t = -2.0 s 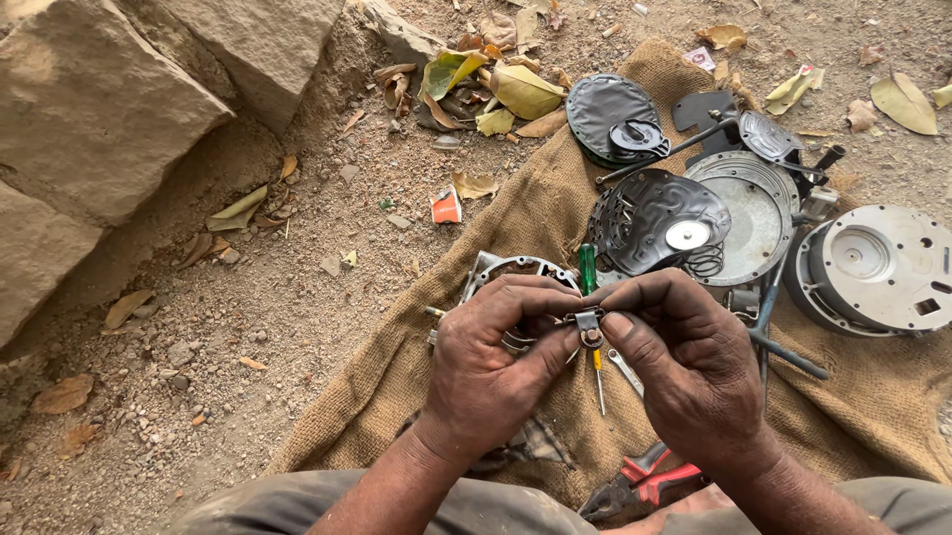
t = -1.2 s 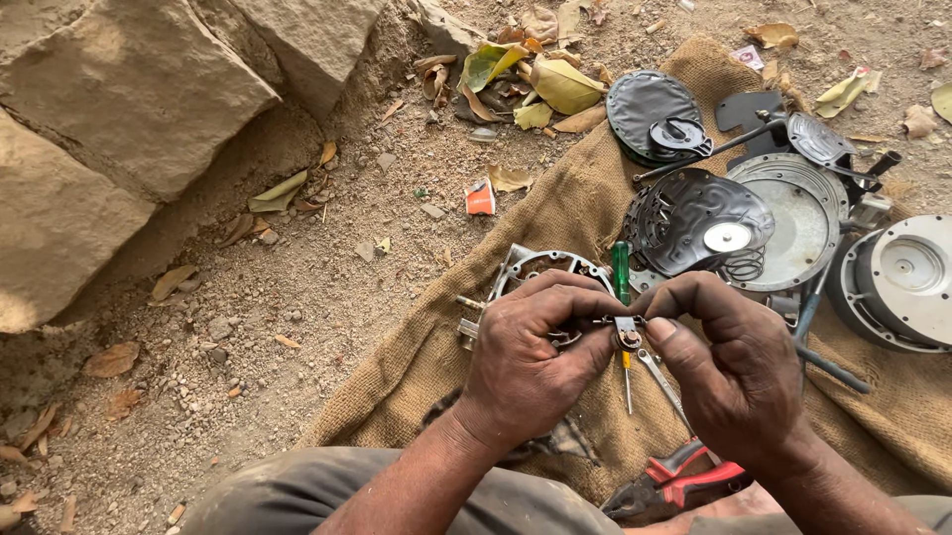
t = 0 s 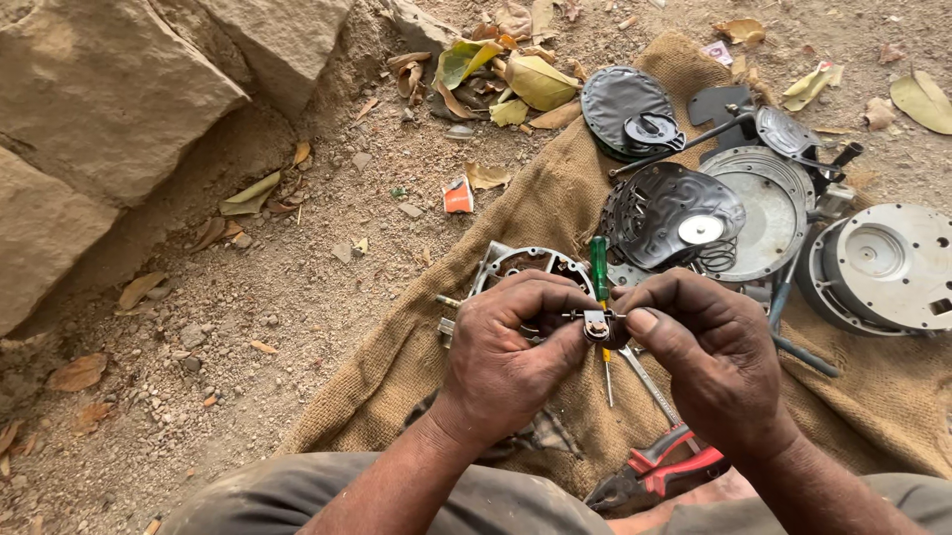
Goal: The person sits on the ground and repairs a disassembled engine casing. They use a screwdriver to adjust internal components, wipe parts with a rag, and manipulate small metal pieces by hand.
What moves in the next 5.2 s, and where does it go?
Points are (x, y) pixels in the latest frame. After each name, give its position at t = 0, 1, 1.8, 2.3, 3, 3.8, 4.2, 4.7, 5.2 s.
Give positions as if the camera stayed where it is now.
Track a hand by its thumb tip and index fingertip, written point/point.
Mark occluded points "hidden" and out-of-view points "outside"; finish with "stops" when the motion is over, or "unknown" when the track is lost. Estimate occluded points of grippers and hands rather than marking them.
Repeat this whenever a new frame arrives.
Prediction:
small metal lever assembly with pin: (595, 322) (593, 312) (592, 290) (590, 293) (584, 295) (579, 299) (575, 297) (570, 308) (571, 294)
left hand: (592, 327)/(591, 307) (579, 316)/(588, 308) (564, 299)/(582, 274) (562, 308)/(585, 278) (554, 303)/(575, 276) (555, 285)/(571, 276) (554, 281)/(565, 278) (562, 287)/(568, 282) (548, 284)/(567, 270)
right hand: (643, 319)/(626, 310) (604, 349)/(616, 314) (617, 306)/(609, 285) (619, 306)/(612, 280) (609, 315)/(604, 284) (609, 311)/(582, 301) (599, 324)/(571, 310) (578, 333)/(555, 310) (592, 322)/(564, 314)

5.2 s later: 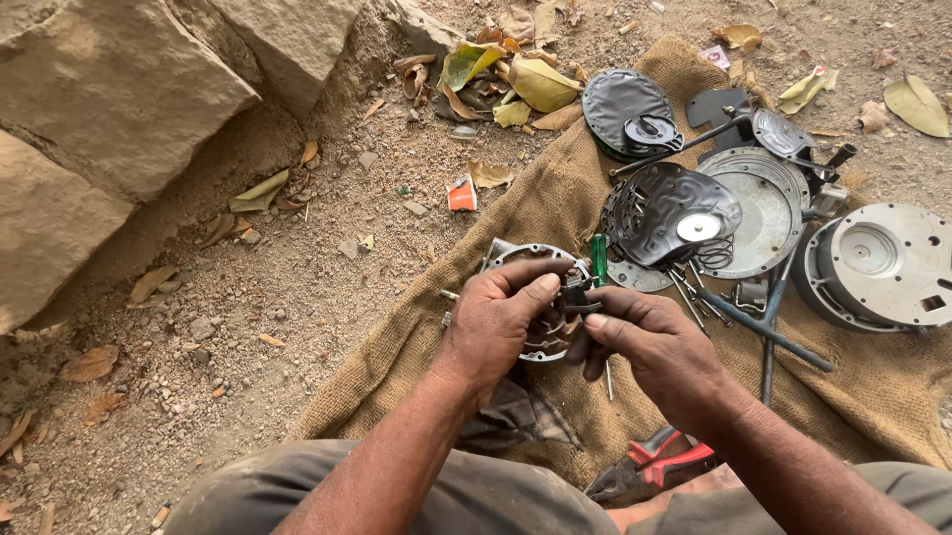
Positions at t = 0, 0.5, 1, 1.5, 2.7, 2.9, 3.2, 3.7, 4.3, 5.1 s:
left hand: (553, 281)/(571, 268) (547, 274)/(555, 273) (548, 275)/(555, 276) (553, 282)/(563, 271) (552, 284)/(559, 281) (546, 279)/(552, 269) (555, 277)/(559, 260) (570, 289)/(572, 263) (577, 287)/(560, 239) (582, 296)/(573, 258)
right hand: (595, 319)/(567, 311) (601, 304)/(585, 308) (597, 311)/(582, 318) (604, 304)/(589, 320) (603, 281)/(596, 315) (610, 286)/(585, 313) (606, 296)/(574, 282) (603, 308)/(568, 276) (597, 311)/(565, 276) (598, 319)/(583, 277)

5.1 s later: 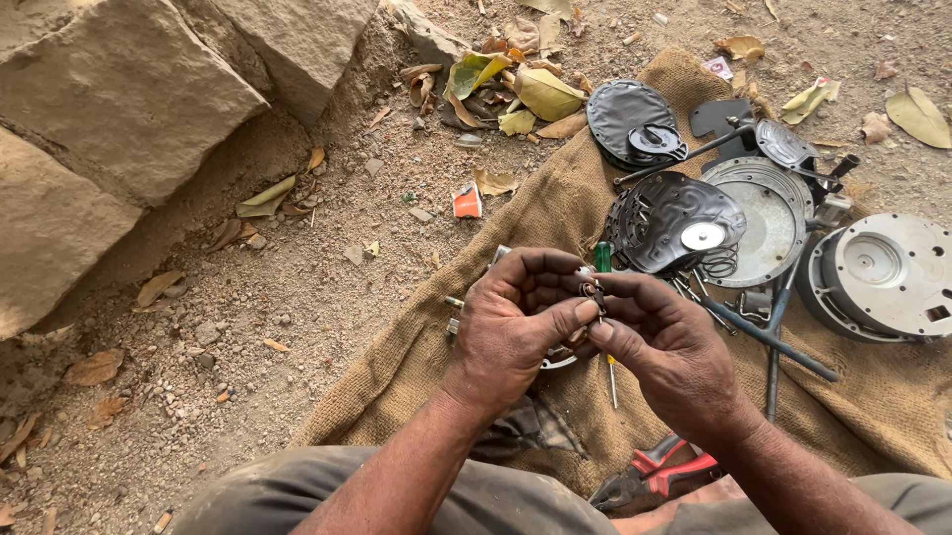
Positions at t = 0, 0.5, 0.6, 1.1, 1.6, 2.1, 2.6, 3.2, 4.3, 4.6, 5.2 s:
small metal lever assembly with pin: (591, 293) (600, 297) (602, 297) (599, 303) (600, 307) (541, 267) (530, 272) (540, 284) (534, 279) (536, 281) (545, 290)
black rubber diaphragm with silver centre disc: (692, 226) (692, 226) (692, 226) (692, 226) (692, 226) (692, 226) (692, 226) (692, 226) (714, 176) (714, 131) (667, 198)
left hand: (588, 305)/(579, 267) (583, 311)/(591, 278) (584, 311)/(592, 279) (586, 316)/(588, 288) (604, 315)/(594, 295) (522, 249)/(536, 246) (516, 265)/(529, 257) (523, 266)/(539, 262) (517, 265)/(535, 260) (520, 259)/(535, 258) (537, 272)/(554, 261)
right hand: (602, 328)/(588, 285) (603, 335)/(603, 293) (600, 336)/(604, 293) (603, 338)/(598, 295) (606, 330)/(582, 296) (689, 249)/(689, 227) (641, 338)/(655, 326) (654, 291)/(665, 292) (704, 222)/(697, 204) (774, 145)/(748, 135) (639, 267)/(647, 262)

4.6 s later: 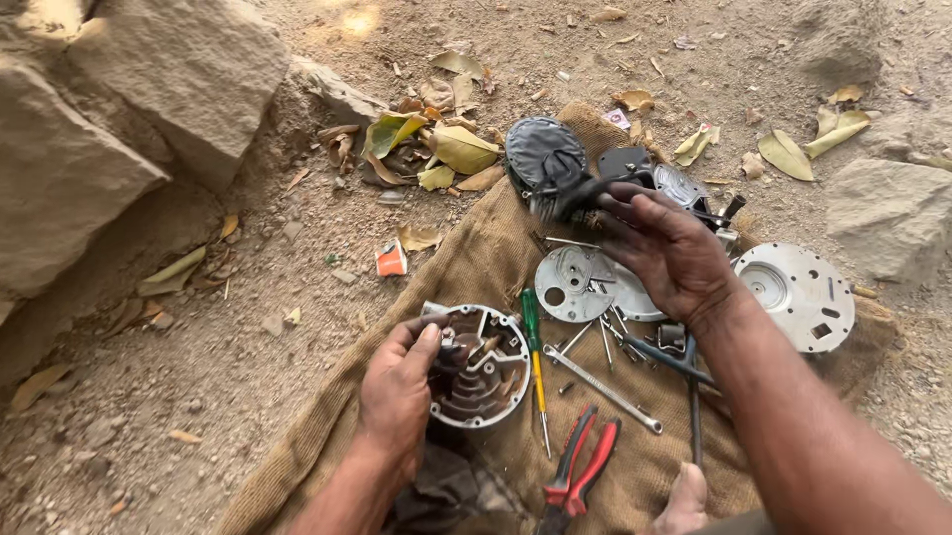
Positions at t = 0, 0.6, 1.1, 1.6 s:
black rubber diaphragm with silver centre disc: (592, 193) (570, 250) stops
left hand: (430, 326)/(447, 322) (448, 337)/(466, 323) (445, 340)/(456, 318) (467, 357)/(465, 303)
right hand: (643, 203)/(622, 194) (552, 316)/(559, 311) (526, 348)/(528, 337) (528, 351)/(541, 323)

